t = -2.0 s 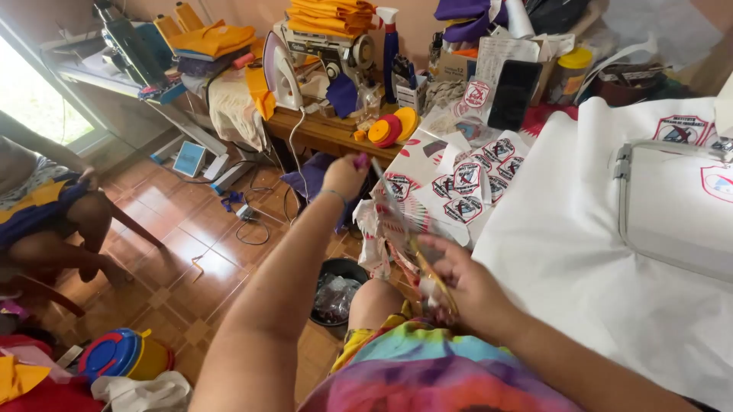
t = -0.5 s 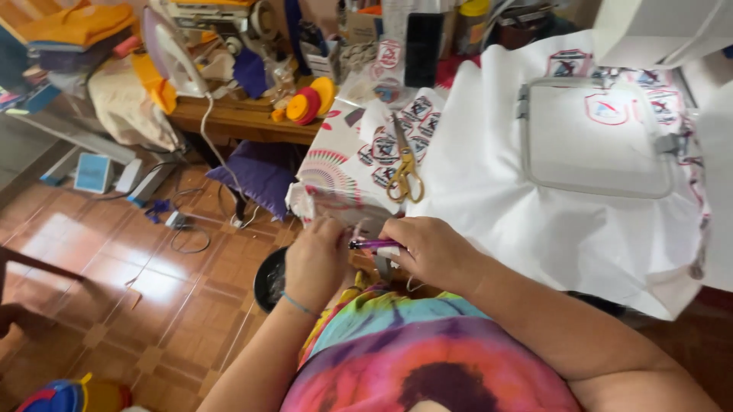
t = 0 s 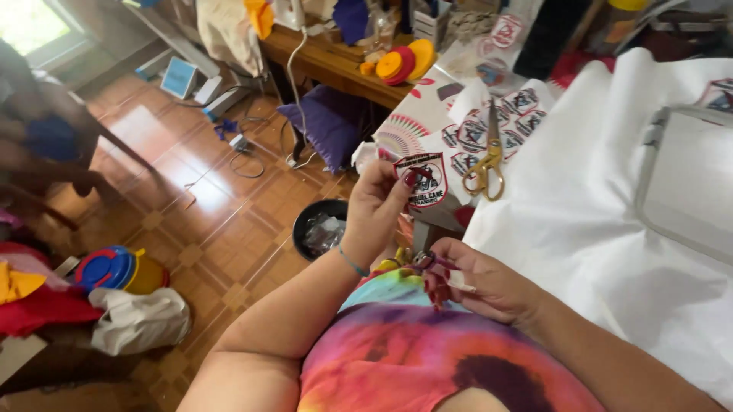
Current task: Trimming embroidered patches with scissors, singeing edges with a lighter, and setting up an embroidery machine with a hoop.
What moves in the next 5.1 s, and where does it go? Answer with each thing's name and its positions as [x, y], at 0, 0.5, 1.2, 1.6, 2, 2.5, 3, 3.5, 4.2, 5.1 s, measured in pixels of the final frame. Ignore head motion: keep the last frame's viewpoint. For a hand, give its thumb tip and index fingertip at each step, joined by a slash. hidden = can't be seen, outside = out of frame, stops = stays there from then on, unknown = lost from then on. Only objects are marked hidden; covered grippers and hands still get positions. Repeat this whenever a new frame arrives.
purple lighter: [436, 264] [428, 280] [469, 259] [466, 258] [465, 255] [469, 251] [472, 249] [475, 244] [487, 229] [455, 258]
red-bordered embroidered shield patch: [421, 182] [463, 218] [442, 217] [444, 222] [443, 225] [444, 228] [445, 232] [446, 235] [440, 236] [443, 218]
left hand: [409, 179]/[403, 180] [447, 206]/[448, 209] [430, 210]/[428, 214] [431, 215]/[428, 219] [431, 219]/[428, 222] [433, 222]/[431, 225] [434, 226]/[432, 227] [436, 230]/[431, 232] [438, 236]/[436, 219] [430, 222]/[422, 228]
right hand: [449, 277]/[429, 260] [427, 280]/[411, 277] [461, 237]/[457, 254] [460, 239]/[454, 246] [463, 237]/[450, 245] [469, 226]/[460, 239] [472, 222]/[459, 234] [479, 216]/[466, 226] [458, 231]/[463, 225] [449, 237]/[443, 245]

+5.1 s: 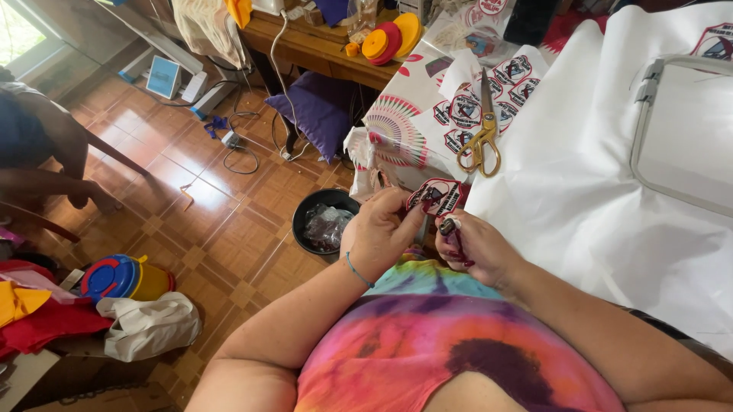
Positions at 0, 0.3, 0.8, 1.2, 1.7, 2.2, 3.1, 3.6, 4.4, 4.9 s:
red-bordered embroidered shield patch: [435, 198] [432, 198] [437, 201] [436, 200] [437, 202] [438, 204] [441, 213] [440, 214] stops
left hand: [423, 203]/[415, 210] [421, 204]/[414, 211] [425, 209]/[418, 214] [425, 208]/[415, 214] [429, 213]/[419, 214] [427, 213]/[418, 214] [429, 221]/[427, 215] [427, 222]/[424, 216] stops
right hand: [446, 217]/[440, 226] [443, 217]/[441, 242] [446, 212]/[434, 241] [448, 216]/[442, 245] [447, 214]/[439, 245] [455, 215]/[441, 242] [454, 213]/[447, 242] [457, 211]/[449, 240] [461, 209]/[452, 224] [462, 206]/[457, 220]

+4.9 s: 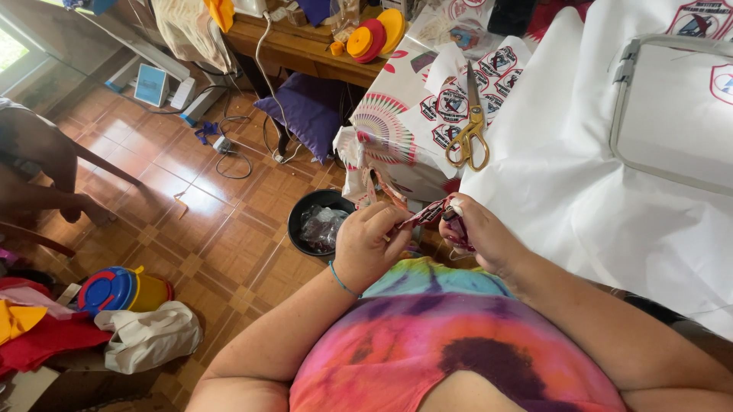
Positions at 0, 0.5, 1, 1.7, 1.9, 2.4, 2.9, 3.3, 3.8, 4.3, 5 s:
purple lighter: [455, 225] [464, 208] [448, 243] [438, 244] [439, 243] [440, 241] [443, 240] [445, 230] [448, 226] [438, 246] [439, 242]
red-bordered embroidered shield patch: [424, 214] [417, 216] [410, 208] [415, 217] [416, 217] [416, 219] [415, 220] [413, 218] [409, 211] [408, 211] [414, 218]
left hand: [412, 223]/[408, 218] [407, 221]/[403, 219] [398, 212]/[386, 218] [403, 222]/[394, 224] [405, 223]/[397, 224] [405, 226]/[397, 225] [404, 225]/[397, 226] [401, 223]/[392, 224] [393, 205]/[397, 220] [401, 216]/[388, 225] [407, 219]/[395, 229]
right hand: [452, 202]/[448, 216] [440, 214]/[440, 204] [436, 221]/[433, 243] [432, 225]/[425, 236] [431, 221]/[424, 235] [433, 220]/[425, 233] [436, 217]/[431, 236] [443, 204]/[429, 223] [433, 214]/[433, 225] [428, 222]/[424, 239] [434, 224]/[424, 229]

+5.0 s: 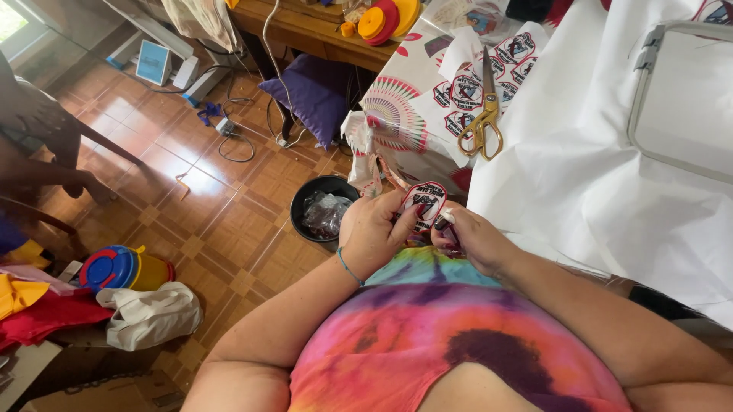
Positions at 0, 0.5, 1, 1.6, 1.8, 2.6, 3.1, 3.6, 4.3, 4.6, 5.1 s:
purple lighter: [447, 232] [449, 228] [455, 224] [460, 203] [470, 198] [454, 228] [456, 227] [456, 226] [453, 204] [457, 205] [447, 233]
left hand: [417, 207]/[404, 217] [418, 211]/[401, 222] [417, 215]/[400, 224] [427, 224]/[410, 238] [426, 223]/[421, 224] [418, 211]/[408, 223] [415, 214]/[408, 229] [419, 220]/[412, 234] [415, 222]/[406, 232] [429, 211]/[423, 228] [411, 211]/[399, 218]
right hand: [443, 214]/[432, 218] [448, 208]/[435, 216] [454, 201]/[442, 215] [441, 206]/[438, 198] [445, 207]/[447, 200] [448, 206]/[447, 223] [449, 208]/[448, 219] [451, 205]/[449, 217] [448, 207]/[437, 201] [436, 214]/[440, 208] [439, 212]/[436, 222]

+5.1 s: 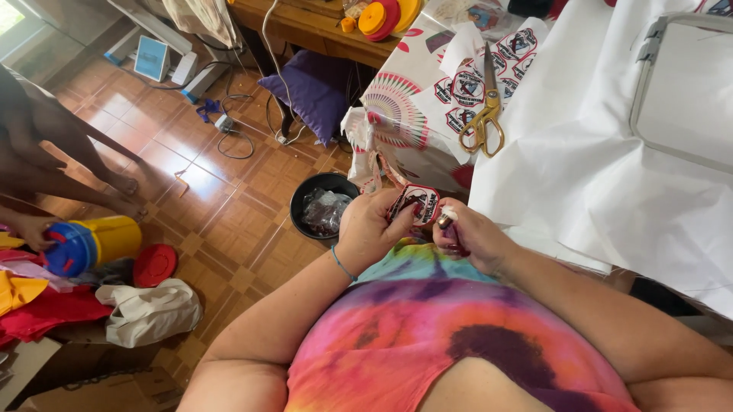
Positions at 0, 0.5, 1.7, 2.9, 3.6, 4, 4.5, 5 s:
purple lighter: [449, 230] [450, 228] [455, 219] [448, 235] [449, 234] [448, 233] [449, 230] [460, 199]
left hand: [413, 208]/[401, 215] [416, 211]/[402, 220] [417, 217]/[401, 226] [418, 212]/[403, 223] [413, 214]/[401, 217] [416, 217]/[402, 221] [419, 218]/[403, 224] [418, 221]/[404, 235]
right hand: [441, 209]/[438, 219] [443, 213]/[436, 215] [451, 202]/[442, 207] [435, 206]/[433, 227] [434, 212]/[439, 223] [437, 202]/[437, 223] [437, 206]/[440, 219] [443, 207]/[438, 199]

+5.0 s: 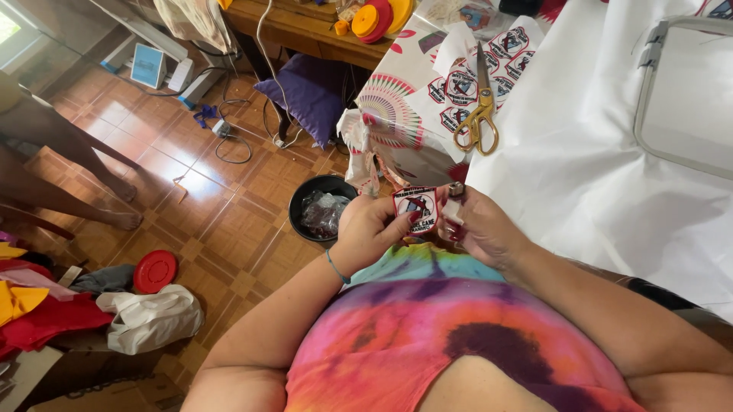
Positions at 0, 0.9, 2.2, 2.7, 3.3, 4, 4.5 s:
purple lighter: [456, 197] [461, 203] [423, 220] [433, 215] stops
red-bordered embroidered shield patch: [416, 211] [406, 189] [396, 186] [402, 197] [412, 201] [413, 204] [415, 197]
left hand: [415, 220]/[401, 234] [394, 200]/[392, 193] [388, 199]/[382, 203] [393, 206]/[390, 206] [404, 210]/[397, 207] [404, 215]/[397, 209] [398, 208]/[396, 218]
right hand: [439, 205]/[434, 197] [451, 202]/[444, 206] [424, 222]/[410, 227] [429, 192]/[426, 219] [429, 194]/[421, 219] stops

